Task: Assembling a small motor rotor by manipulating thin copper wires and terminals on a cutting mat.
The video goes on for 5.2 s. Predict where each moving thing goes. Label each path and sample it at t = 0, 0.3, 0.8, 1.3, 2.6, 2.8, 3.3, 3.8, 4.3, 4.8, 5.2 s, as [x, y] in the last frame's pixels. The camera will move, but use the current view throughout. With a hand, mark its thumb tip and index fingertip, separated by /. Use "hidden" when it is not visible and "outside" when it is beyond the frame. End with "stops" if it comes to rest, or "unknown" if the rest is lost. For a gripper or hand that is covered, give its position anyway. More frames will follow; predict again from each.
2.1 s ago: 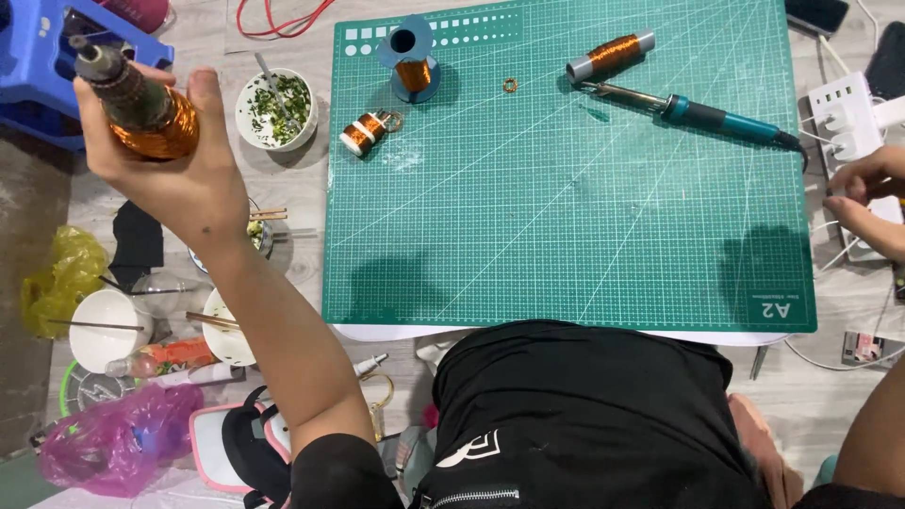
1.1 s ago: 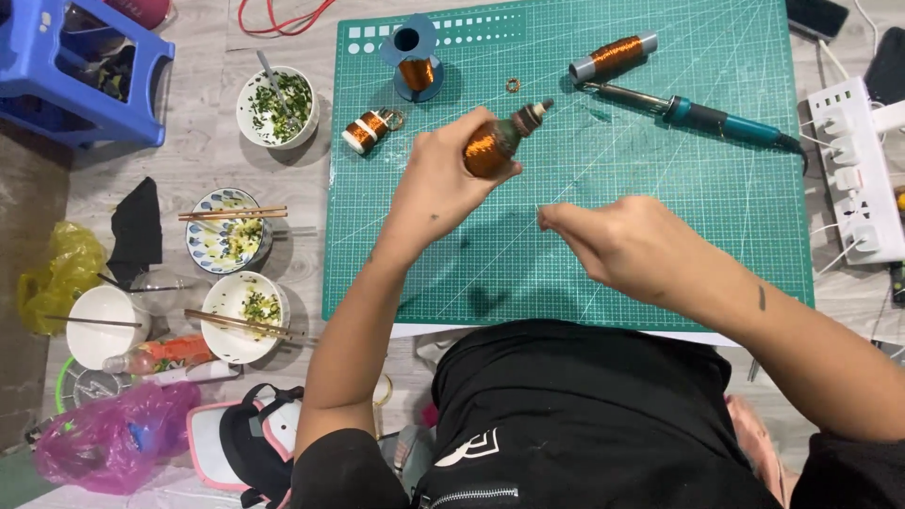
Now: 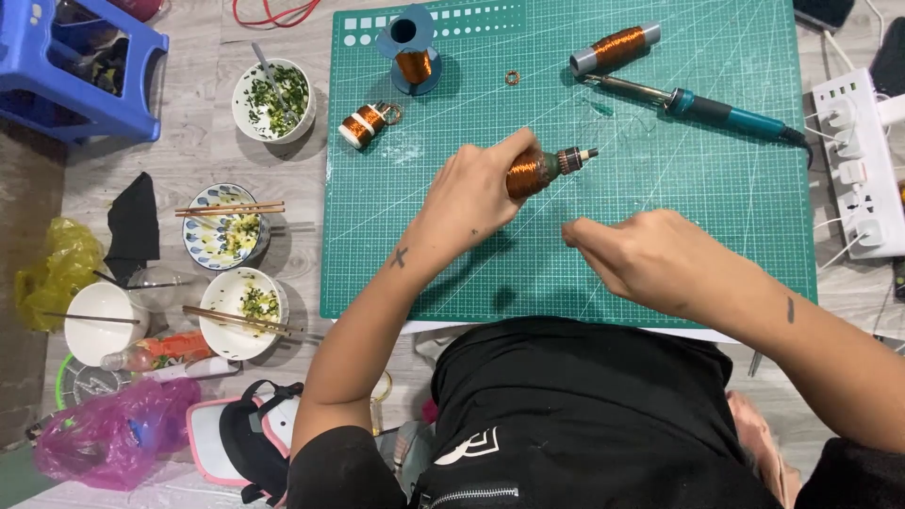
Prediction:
copper-wound motor rotor: [534, 171] [541, 182] [557, 218] [563, 211] [584, 232] [605, 249] [563, 178] [595, 241] [570, 212] [554, 195] [537, 169]
left hand: [515, 202]/[532, 163] [543, 209]/[536, 182] [534, 225]/[546, 214] [576, 248]/[565, 203] [598, 254]/[568, 227] [619, 272]/[580, 226] [584, 204]/[551, 161] [596, 268]/[586, 208] [565, 212]/[561, 189] [557, 197]/[545, 170] [531, 188]/[538, 144]
right hand: [584, 238]/[589, 251] [602, 238]/[586, 230] [638, 178]/[624, 179] [647, 172]/[629, 174] [629, 192]/[610, 192] [628, 150]/[617, 163] [604, 253]/[589, 248] [621, 175]/[608, 186] [623, 216]/[606, 215] [604, 228]/[588, 227] [588, 230]/[571, 232]

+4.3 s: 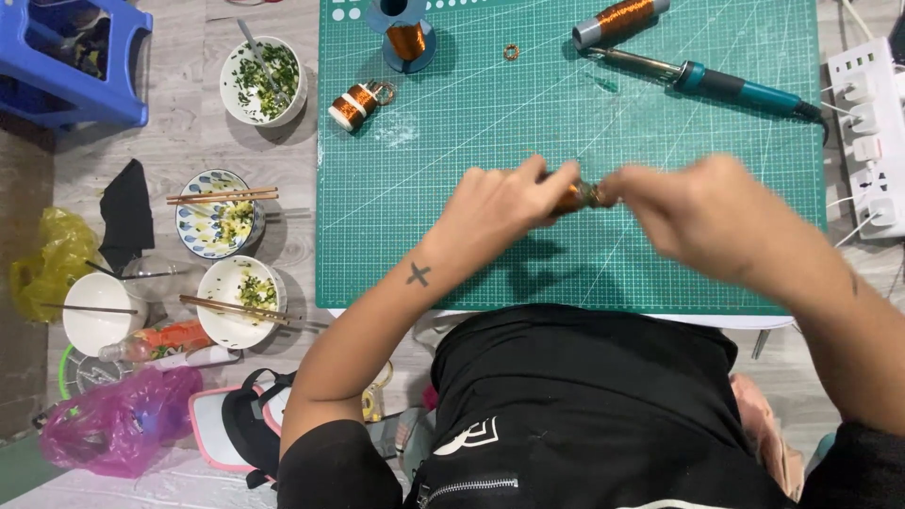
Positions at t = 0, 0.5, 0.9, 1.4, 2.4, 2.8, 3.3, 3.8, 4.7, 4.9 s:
copper-wound motor rotor: [570, 197] [553, 179] [535, 151] [525, 187] [523, 190] [528, 168] [555, 198] [535, 124] [497, 107] [498, 108]
left hand: [565, 197]/[561, 173] [556, 181]/[543, 153] [529, 172]/[536, 125] [517, 220]/[529, 171] [544, 224]/[558, 164] [545, 198]/[552, 149] [555, 224]/[558, 181] [577, 147]/[562, 113] [529, 114]/[522, 107] [530, 113]/[523, 107]
right hand: [626, 200]/[607, 200] [605, 213]/[589, 212] [588, 216]/[571, 218] [583, 222]/[564, 220] [587, 212]/[583, 222] [593, 205]/[587, 216] [609, 160]/[593, 157] [603, 109]/[588, 123] [569, 132]/[565, 135] [570, 136]/[567, 138]

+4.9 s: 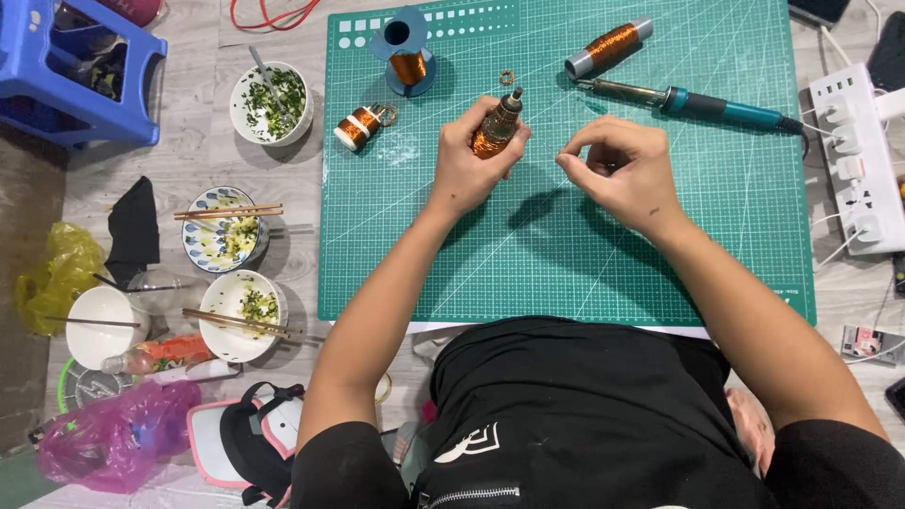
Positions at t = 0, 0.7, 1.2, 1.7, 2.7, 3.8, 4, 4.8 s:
copper-wound motor rotor: [496, 129] [484, 118] [458, 109] [470, 118] [505, 146] [483, 125] [477, 119] [514, 144]
left hand: [526, 133]/[519, 128] [514, 121]/[504, 120] [492, 105]/[481, 109] [505, 119]/[495, 121] [538, 148]/[531, 141] [517, 128]/[508, 130] [509, 121]/[499, 126] [539, 153]/[534, 143]
right hand: [563, 154]/[561, 156] [563, 165]/[565, 166] [565, 153]/[567, 157] [563, 153]/[566, 135] [557, 175]/[548, 143] [557, 177]/[560, 159] [560, 165]/[552, 154] [555, 179]/[539, 148]

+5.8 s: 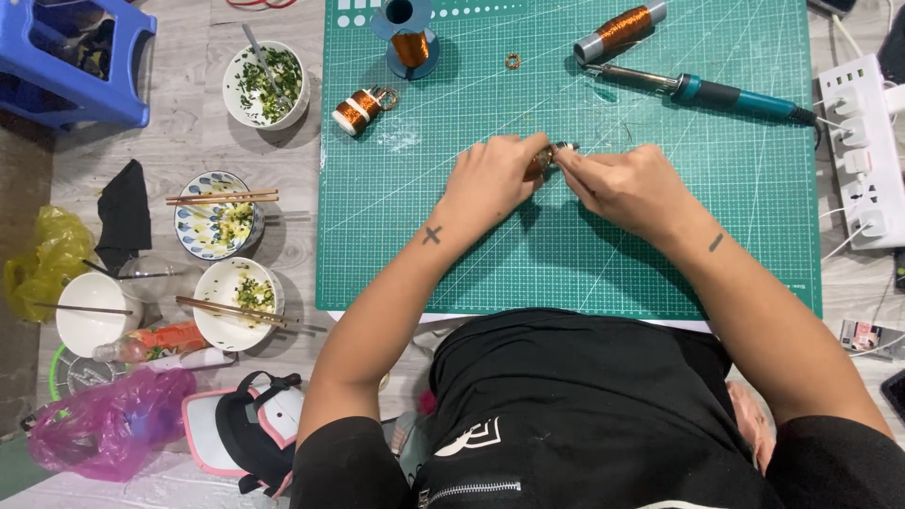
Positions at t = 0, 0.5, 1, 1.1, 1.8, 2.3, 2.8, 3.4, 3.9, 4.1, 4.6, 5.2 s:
copper-wound motor rotor: [537, 161] [548, 178] [554, 183] [548, 175] [544, 144] [545, 138] [544, 130] [545, 133] [552, 141] [552, 142] [550, 136] [548, 132]
left hand: [533, 179]/[543, 149] [547, 193]/[550, 152] [574, 201]/[578, 161] [578, 193]/[576, 153] [568, 147]/[574, 126] [569, 142]/[575, 124] [565, 133]/[575, 123] [563, 128]/[579, 130] [564, 126]/[572, 149] [565, 124]/[572, 150] [559, 121]/[578, 126] [563, 133]/[583, 124]
right hand: [568, 162]/[551, 155] [584, 154]/[564, 147] [582, 149]/[563, 143] [585, 149]/[569, 140] [574, 148]/[581, 144] [573, 151]/[597, 137] [574, 140]/[588, 134] [581, 140]/[584, 138] [585, 142]/[590, 146] [586, 144]/[593, 146] [593, 148]/[617, 140] [582, 152]/[603, 146]

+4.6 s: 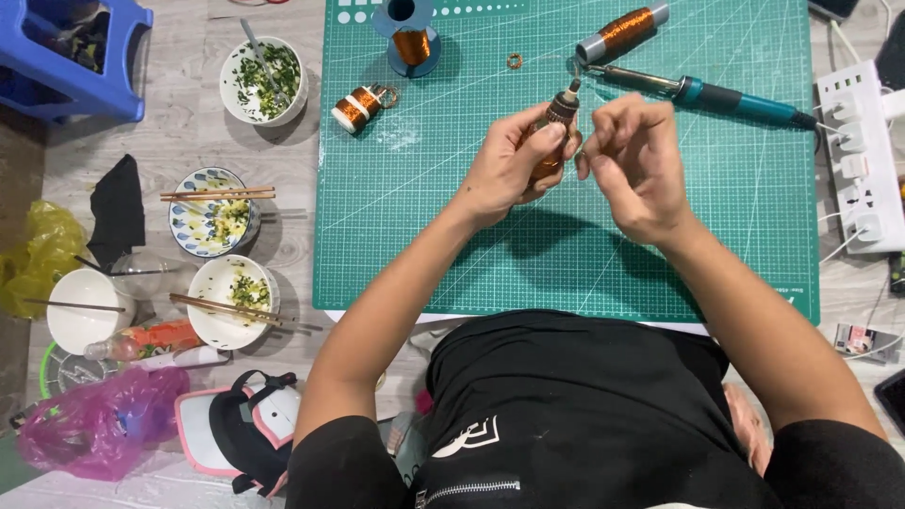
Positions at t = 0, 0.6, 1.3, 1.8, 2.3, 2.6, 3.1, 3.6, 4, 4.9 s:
copper-wound motor rotor: [552, 137] [549, 133] [556, 136] [518, 115] [507, 111] [504, 112] [494, 103] [514, 122] [506, 107] [494, 105]
left hand: [560, 123]/[579, 128] [564, 135]/[584, 126] [566, 129]/[587, 130] [530, 102]/[539, 112] [518, 97]/[527, 113] [516, 95]/[522, 113] [507, 88]/[515, 106] [529, 120]/[547, 118] [518, 104]/[538, 102] [508, 94]/[520, 108]
right hand: [595, 150]/[619, 142] [583, 154]/[605, 148] [596, 150]/[602, 151] [591, 152]/[605, 143] [579, 141]/[591, 125] [568, 167]/[572, 138] [563, 176]/[567, 144] [564, 162]/[560, 142] [567, 162]/[573, 124] [577, 146]/[576, 125]

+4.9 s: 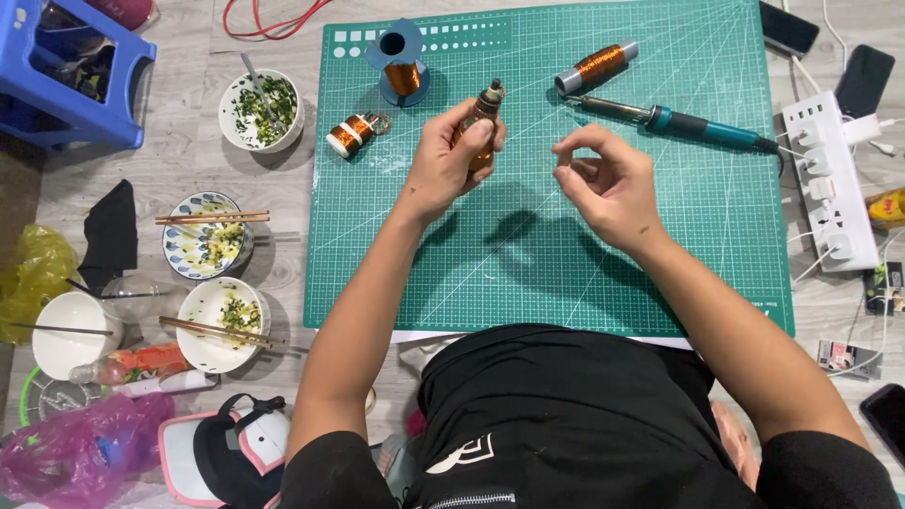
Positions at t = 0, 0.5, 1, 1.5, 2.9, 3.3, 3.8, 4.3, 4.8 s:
copper-wound motor rotor: [479, 130] [510, 151] [531, 205] [511, 178] [515, 178] [515, 184] [519, 186] [495, 171] [498, 182]
left hand: [492, 121]/[503, 134] [531, 165]/[528, 151] [534, 227]/[543, 173] [546, 185]/[547, 171] [546, 180]/[555, 177] [547, 185]/[559, 180] [546, 188]/[563, 179] [531, 173]/[545, 167] [539, 184]/[539, 184]
right hand: [557, 168]/[555, 149] [561, 168]/[547, 170] [562, 170]/[545, 171] [558, 178]/[549, 179] [561, 187]/[560, 187] [565, 180]/[562, 180] [566, 181]/[563, 183] [571, 180]/[565, 179] [573, 203]/[552, 196]

